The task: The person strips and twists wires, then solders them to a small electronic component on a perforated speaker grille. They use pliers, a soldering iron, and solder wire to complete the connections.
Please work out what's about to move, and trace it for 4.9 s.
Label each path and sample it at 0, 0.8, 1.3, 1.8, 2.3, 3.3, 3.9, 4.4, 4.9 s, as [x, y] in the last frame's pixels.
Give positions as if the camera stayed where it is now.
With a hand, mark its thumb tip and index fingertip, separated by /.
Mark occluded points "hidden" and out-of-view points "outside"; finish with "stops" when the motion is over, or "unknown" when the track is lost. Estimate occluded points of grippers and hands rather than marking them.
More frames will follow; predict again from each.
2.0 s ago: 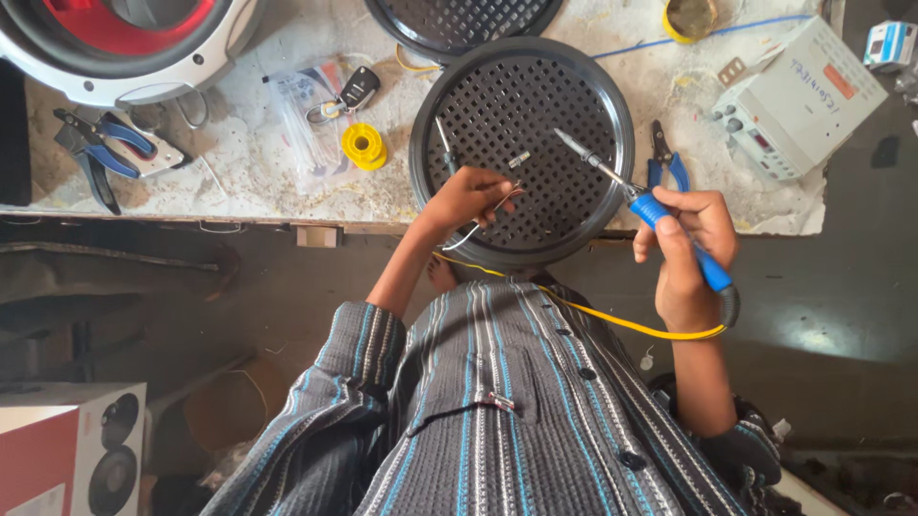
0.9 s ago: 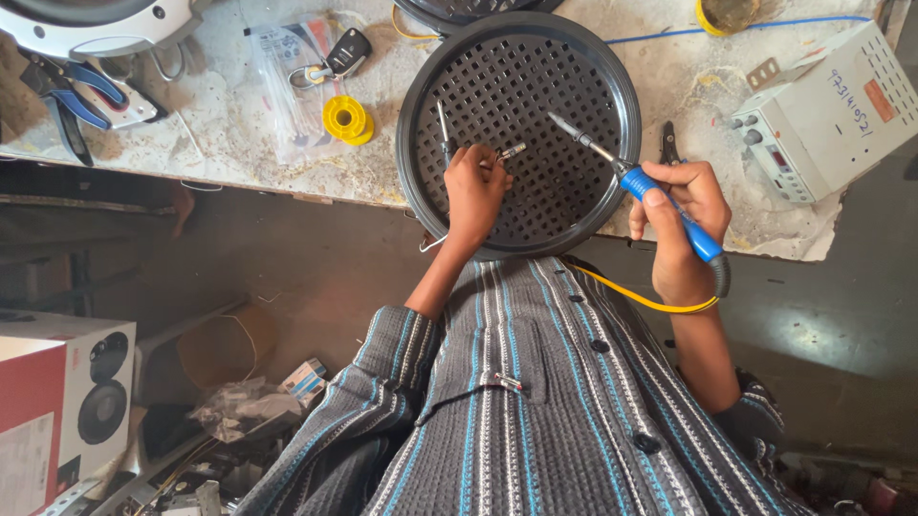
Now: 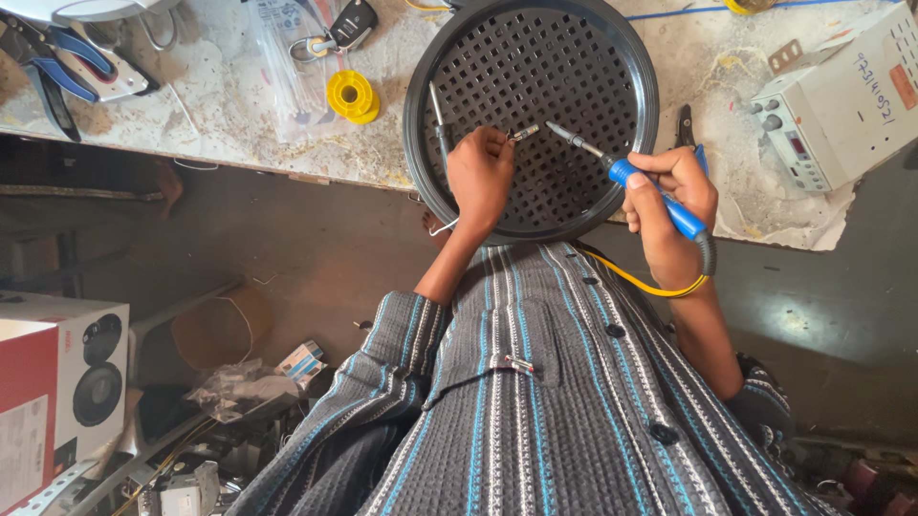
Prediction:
blue-handled soldering iron: [627, 175] [601, 172] [594, 175] [592, 174] [586, 176] [572, 177] [565, 171] [569, 169] [576, 168]
right hand: [635, 176]/[633, 165] [602, 167]/[605, 163] [598, 168]/[600, 164] [593, 167]/[596, 165] [587, 172]/[591, 168] [565, 176]/[577, 170] [559, 167]/[571, 161] [564, 166]/[572, 157] [571, 164]/[583, 160]

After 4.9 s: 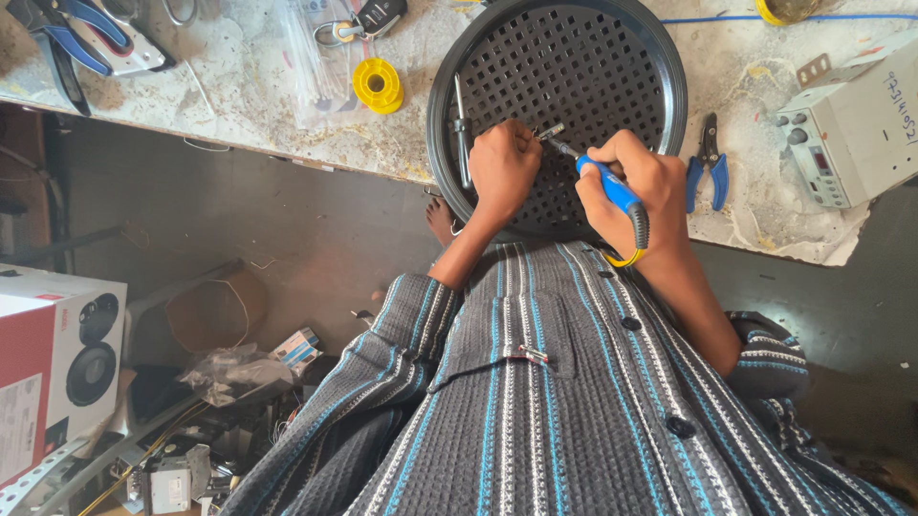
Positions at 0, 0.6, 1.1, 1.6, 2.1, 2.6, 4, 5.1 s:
blue-handled soldering iron: [592, 169] [603, 172] [613, 170] [640, 163] [610, 121] [582, 127] [631, 122] [723, 123]
small silver connector plug: [551, 132] [551, 132] [551, 132] [549, 132] [560, 163] [550, 162] [565, 135] [565, 135]
thin white cable: [456, 231] [455, 229] [455, 228] [493, 193] [536, 155] [513, 179] [541, 141] [490, 186]
left hand: [532, 142]/[528, 142] [531, 141]/[528, 141] [531, 138]/[528, 138] [527, 140]/[524, 137] [538, 164]/[536, 162] [533, 162]/[534, 159] [539, 149]/[532, 144] [571, 147]/[560, 123]
right hand: [587, 165]/[600, 161] [599, 165]/[612, 165] [613, 164]/[624, 164] [641, 156]/[649, 150] [582, 164]/[597, 153] [563, 165]/[568, 152] [607, 152]/[608, 146] [675, 151]/[690, 152]

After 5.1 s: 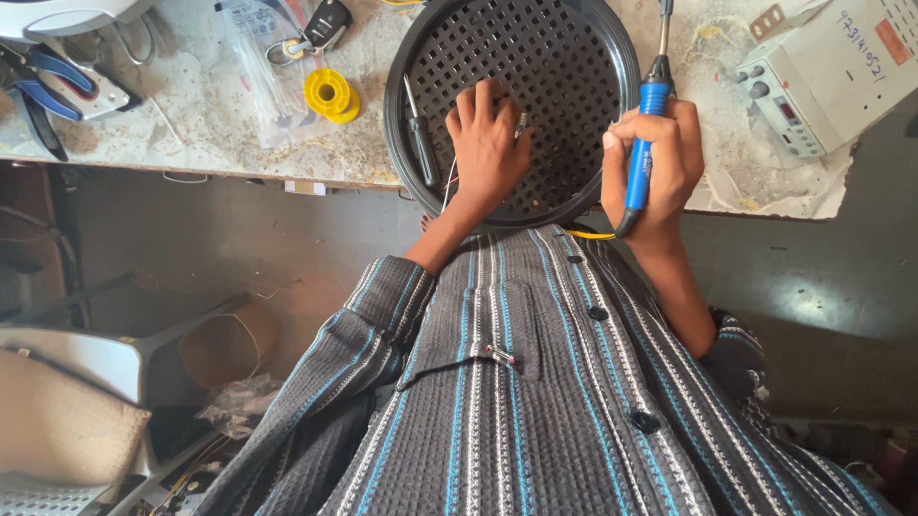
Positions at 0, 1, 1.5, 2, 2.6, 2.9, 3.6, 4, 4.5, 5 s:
blue-handled soldering iron: [654, 97] [525, 94] [506, 94] [506, 91] [599, 80] [597, 75] [596, 79] stops
small silver connector plug: [522, 123] [510, 115] [494, 129] [498, 124] [501, 130] [501, 121] stops
thin white cable: [450, 179] [483, 125] [407, 209] [412, 208] hidden hidden hidden hidden [486, 127] hidden
left hand: [528, 133]/[513, 110] [487, 128]/[483, 123] [482, 138]/[487, 127] [490, 141]/[487, 131] [482, 142]/[484, 134] [482, 139]/[487, 130] [482, 138]/[474, 133] [472, 140]/[484, 123] [481, 146]/[483, 137] [480, 139]/[482, 132]
right hand: [612, 130]/[623, 130] [528, 130]/[516, 116] [513, 125]/[498, 112] [514, 129]/[498, 115] [559, 114]/[571, 104] [564, 112]/[572, 99] [566, 116]/[572, 105] [570, 118]/[577, 107] stops

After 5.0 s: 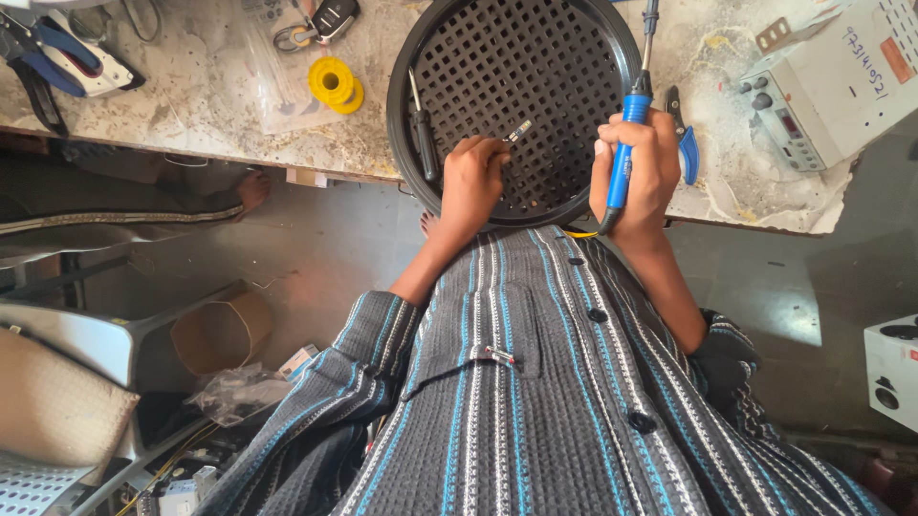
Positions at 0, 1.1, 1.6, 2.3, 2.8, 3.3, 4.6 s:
blue-handled soldering iron: [637, 107] [606, 120] [597, 123] [542, 105] [530, 108] [583, 126] [576, 127]
left hand: [501, 156]/[503, 149] [501, 159]/[504, 125] [501, 135]/[495, 137] [505, 136]/[497, 135] [502, 136]/[492, 134] [505, 133]/[494, 133] [514, 146]/[505, 145]
right hand: [605, 140]/[610, 129] [589, 155]/[605, 134] [585, 152]/[608, 121] [546, 139]/[533, 125] [543, 145]/[528, 132] [591, 133]/[592, 111] [582, 110]/[587, 118]

